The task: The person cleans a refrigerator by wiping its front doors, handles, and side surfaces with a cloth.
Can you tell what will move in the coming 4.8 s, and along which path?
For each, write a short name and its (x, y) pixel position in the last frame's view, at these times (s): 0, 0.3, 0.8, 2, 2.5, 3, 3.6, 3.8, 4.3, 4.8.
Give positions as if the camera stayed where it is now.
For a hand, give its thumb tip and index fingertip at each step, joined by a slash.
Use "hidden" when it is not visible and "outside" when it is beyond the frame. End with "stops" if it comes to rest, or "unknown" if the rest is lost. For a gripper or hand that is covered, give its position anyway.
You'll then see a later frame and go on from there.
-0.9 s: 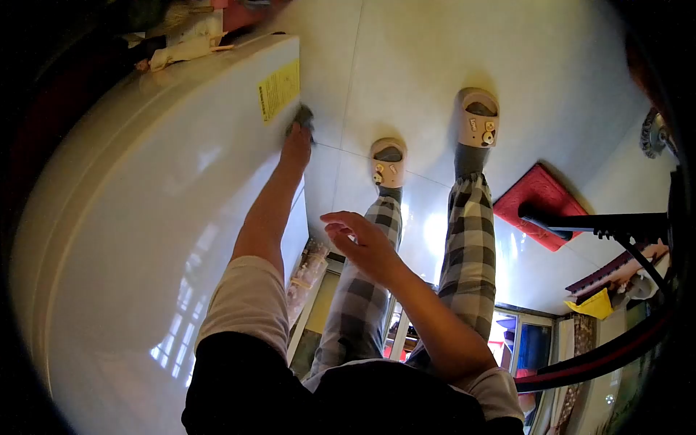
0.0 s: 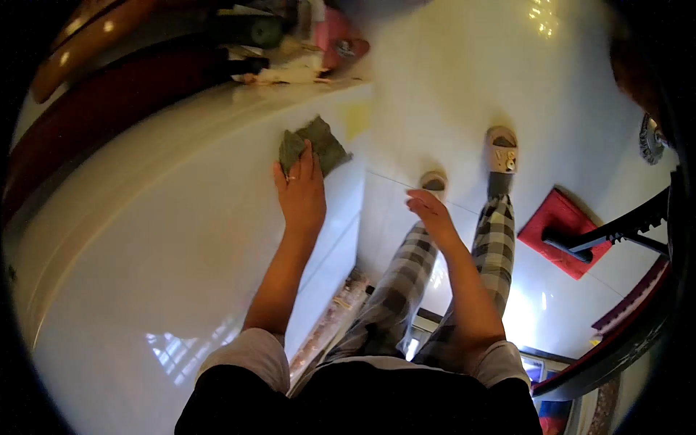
gray-green cleaning cloth: (312, 149) (221, 181) (308, 187) (319, 230) (320, 229) (320, 231) (320, 233) (320, 231) (330, 229) (317, 185)
left hand: (312, 177)/(311, 155) (235, 221)/(235, 186) (303, 208)/(307, 191) (317, 252)/(322, 234) (315, 251)/(323, 230) (316, 251)/(324, 231) (316, 251)/(325, 231) (316, 249)/(324, 231) (324, 248)/(332, 232) (310, 209)/(317, 190)
right hand: (411, 206)/(407, 196) (405, 270)/(405, 257) (413, 305)/(413, 294) (418, 227)/(422, 218) (418, 218)/(425, 207) (474, 163)/(480, 150) (490, 168)/(484, 152) (510, 180)/(512, 174) (508, 254)/(506, 254) (510, 312)/(509, 309)

